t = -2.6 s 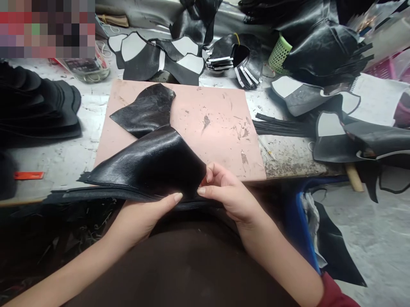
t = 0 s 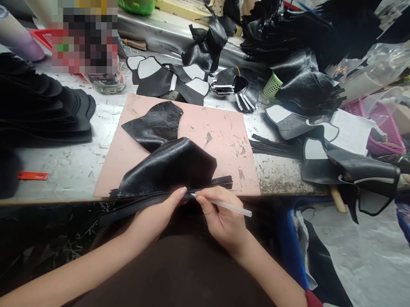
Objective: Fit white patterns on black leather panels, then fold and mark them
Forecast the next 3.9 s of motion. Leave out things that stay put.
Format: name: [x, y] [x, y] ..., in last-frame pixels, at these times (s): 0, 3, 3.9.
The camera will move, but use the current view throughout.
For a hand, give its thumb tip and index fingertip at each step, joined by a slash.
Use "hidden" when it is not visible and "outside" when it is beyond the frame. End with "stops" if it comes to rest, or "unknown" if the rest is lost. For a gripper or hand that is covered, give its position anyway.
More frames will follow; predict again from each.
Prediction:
black leather boot upper with zipper: [168, 162] [119, 185] [109, 206]
black zipper strip: [141, 205] hidden [38, 121]
thin white marking pen: [224, 206] [205, 164] hidden
left hand: [183, 188]/[184, 195] [83, 224]/[84, 218] [21, 134]/outside
right hand: [202, 199]/[194, 200] [243, 146]/[240, 145] [84, 182]/[88, 185]

